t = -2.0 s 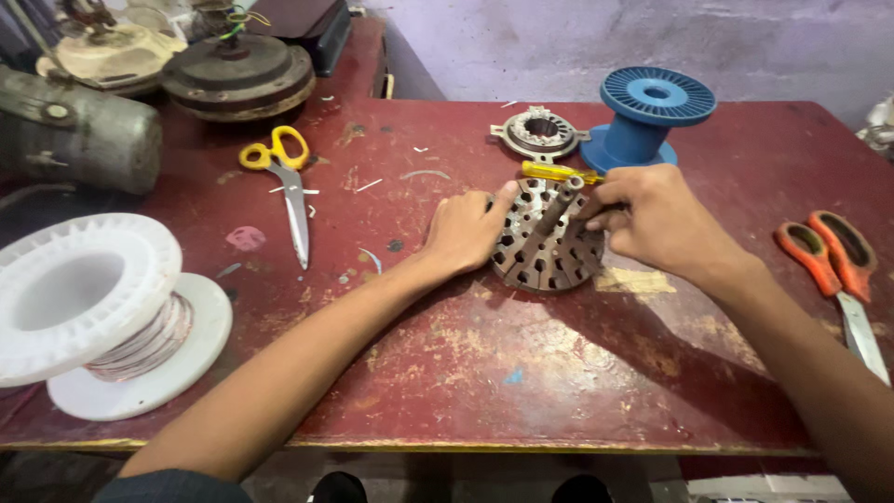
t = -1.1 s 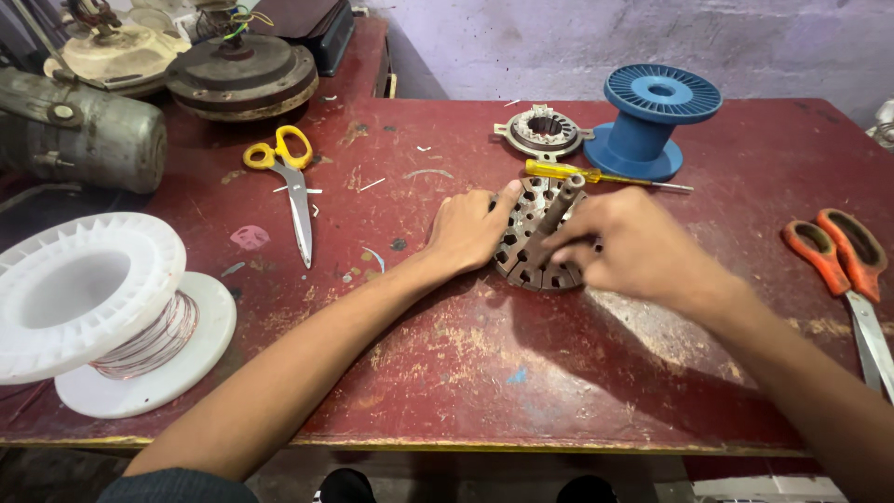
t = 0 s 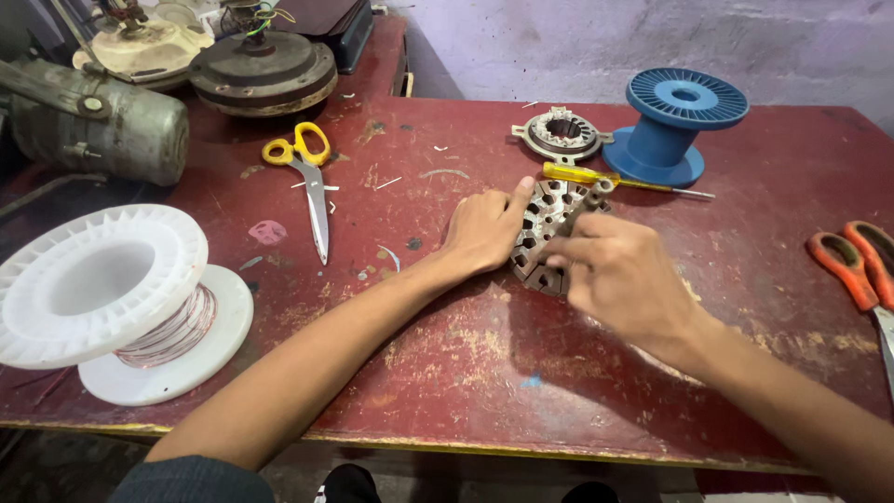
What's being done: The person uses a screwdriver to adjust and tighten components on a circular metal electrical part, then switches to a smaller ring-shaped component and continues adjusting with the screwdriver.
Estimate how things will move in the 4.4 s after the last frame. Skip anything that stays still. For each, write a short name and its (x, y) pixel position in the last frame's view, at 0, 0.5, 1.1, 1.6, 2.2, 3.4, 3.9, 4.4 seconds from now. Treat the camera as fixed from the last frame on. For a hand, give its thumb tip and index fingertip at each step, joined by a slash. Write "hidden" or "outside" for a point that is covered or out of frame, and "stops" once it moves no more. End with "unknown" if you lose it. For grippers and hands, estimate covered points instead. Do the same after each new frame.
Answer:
round slotted metal stator with shaft: (556, 233) (560, 231) (558, 227) (562, 233) (562, 229) (570, 241) (561, 254) (557, 228)
small brown piece of sandpaper: (548, 257) (552, 251) (531, 255) hidden hidden hidden (576, 217) (599, 215)
left hand: (529, 180)/(505, 234) (533, 179)/(509, 230) (530, 183)/(510, 229) (531, 184)/(506, 232) (532, 184)/(508, 234) (533, 180)/(498, 196) (549, 213)/(524, 208) (547, 199)/(505, 198)
right hand: (571, 258)/(547, 253) (576, 257)/(549, 248) (554, 260)/(532, 253) (561, 272)/(535, 257) (556, 255)/(540, 245) (585, 203)/(572, 211) (551, 227)/(544, 217) (605, 220)/(595, 199)

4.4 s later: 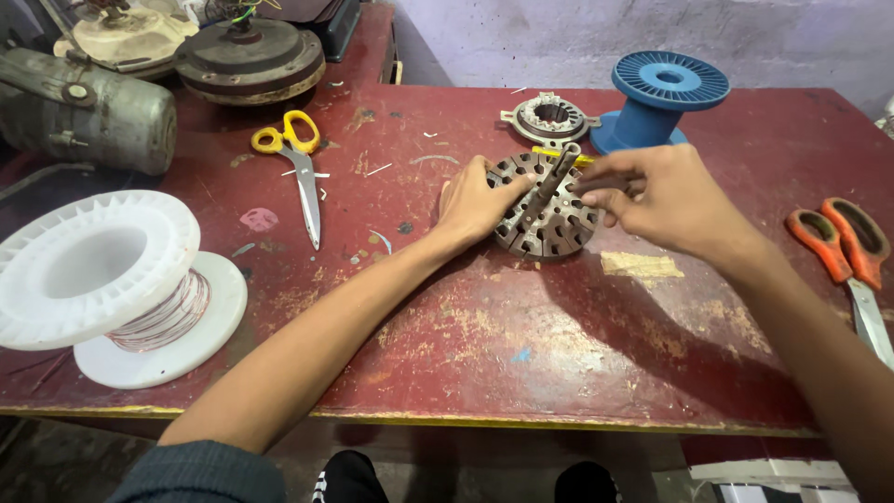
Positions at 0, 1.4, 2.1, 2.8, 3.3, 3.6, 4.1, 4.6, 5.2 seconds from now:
small brown piece of sandpaper: (583, 191) (546, 221) (551, 213) (547, 217) (555, 237) (550, 221) (554, 235) (543, 214) (556, 235)
right hand: (588, 196)/(578, 176) (584, 223)/(544, 211) (588, 213)/(550, 204) (580, 218)/(543, 206) (588, 232)/(545, 229) (581, 226)/(544, 215) (584, 228)/(545, 226) (580, 211)/(544, 207) (590, 225)/(548, 227)

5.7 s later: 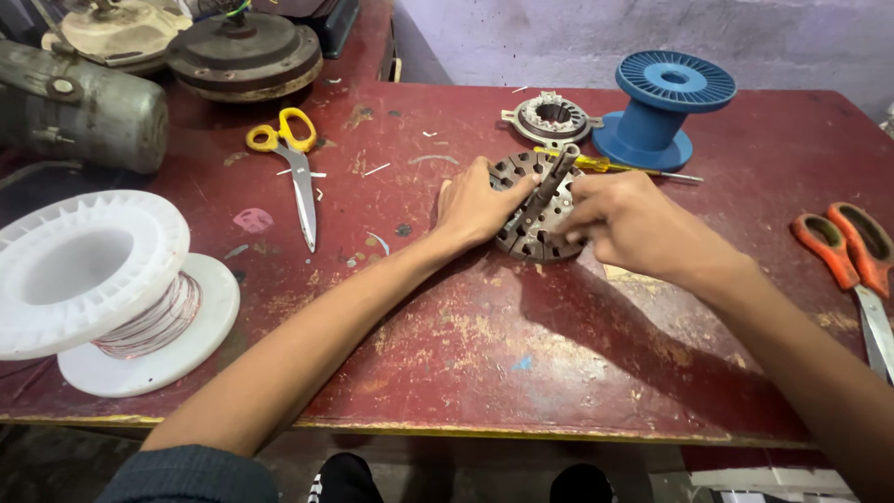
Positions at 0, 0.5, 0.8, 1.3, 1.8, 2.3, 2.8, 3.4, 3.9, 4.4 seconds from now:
small brown piece of sandpaper: (562, 235) (571, 251) (568, 240) (563, 215) (545, 226) (546, 221) (551, 225) (546, 228) (538, 248) (545, 232)
left hand: (536, 180)/(488, 179) (536, 179)/(488, 181) (537, 180)/(490, 182) (520, 162)/(491, 175) stops
right hand: (592, 236)/(553, 231) (606, 245)/(563, 248) (600, 230)/(567, 231) (567, 222)/(562, 209) (555, 231)/(547, 216) (557, 225)/(547, 215) (572, 219)/(551, 216) (586, 211)/(547, 220) (577, 238)/(538, 236) (569, 221)/(546, 228)

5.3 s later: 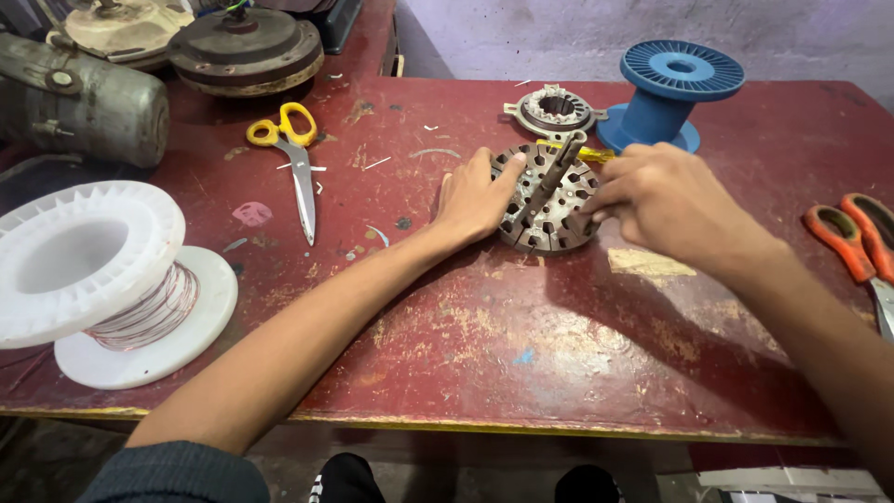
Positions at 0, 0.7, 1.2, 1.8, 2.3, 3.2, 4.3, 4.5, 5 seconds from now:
small brown piece of sandpaper: (584, 217) (571, 226) (624, 151) (595, 155) (595, 163) (591, 159) (591, 149) (595, 144) (605, 151)
right hand: (614, 204)/(583, 206) (583, 219)/(580, 219) (635, 143)/(620, 140) (600, 166)/(598, 144) (596, 175)/(590, 154) (594, 174)/(579, 145) (607, 134)/(584, 174) (616, 127)/(581, 160) (612, 136)/(584, 143)

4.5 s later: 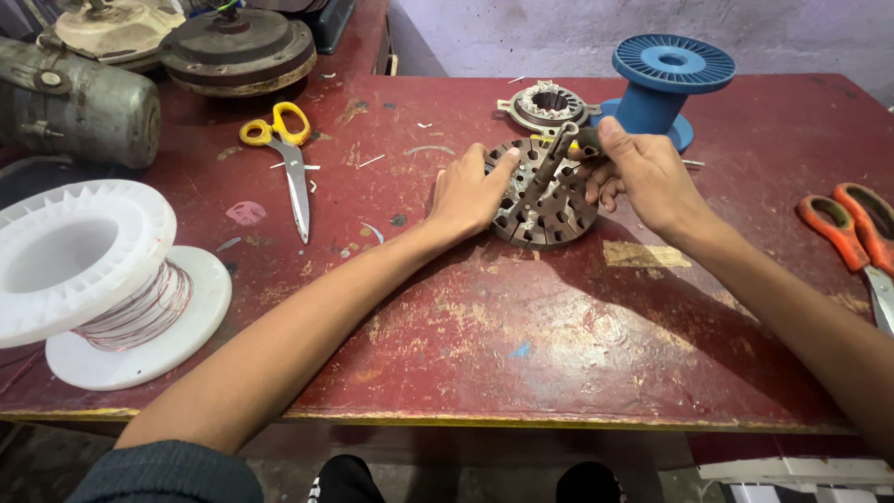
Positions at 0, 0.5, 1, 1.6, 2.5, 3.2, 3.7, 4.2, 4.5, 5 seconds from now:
small brown piece of sandpaper: (588, 138) (598, 145) (587, 165) (572, 171) (606, 144) (620, 131) (614, 164) (606, 165) (603, 174) (592, 188)
right hand: (608, 121)/(575, 155) (605, 130)/(577, 138) (596, 153)/(581, 128) (587, 178)/(586, 161) (600, 151)/(607, 147) (600, 142)/(599, 119) (587, 171)/(573, 154) (591, 170)/(577, 152) (588, 184)/(572, 163) (619, 196)/(582, 173)

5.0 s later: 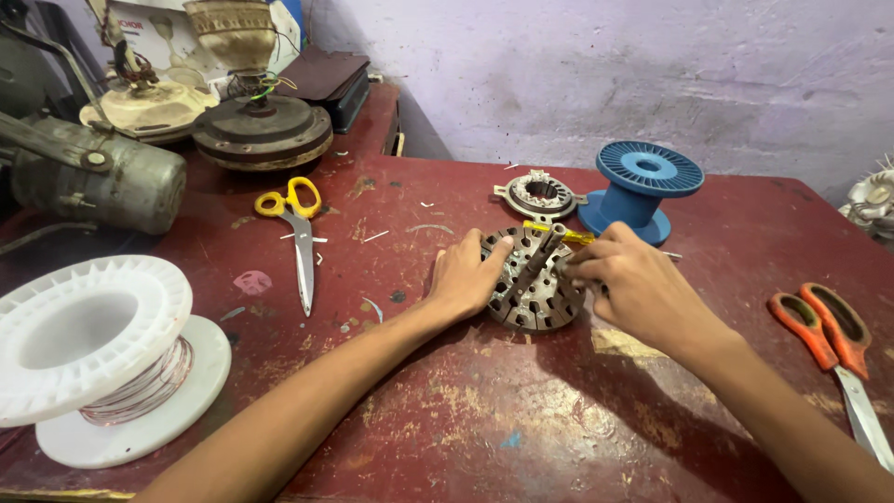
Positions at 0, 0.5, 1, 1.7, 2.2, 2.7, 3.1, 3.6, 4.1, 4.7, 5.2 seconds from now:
small brown piece of sandpaper: (581, 281) (580, 290) (549, 333) (566, 308) (579, 319) (584, 322) (579, 317) (593, 294) (579, 325) (578, 318) (593, 303)
right hand: (606, 290)/(571, 266) (594, 295)/(567, 278) (566, 343)/(533, 323) (586, 314)/(559, 294) (556, 311)/(548, 300) (549, 315)/(539, 300) (559, 311)/(552, 290) (575, 297)/(566, 272) (571, 314)/(543, 307) (572, 307)/(546, 297) (569, 300)/(560, 281)

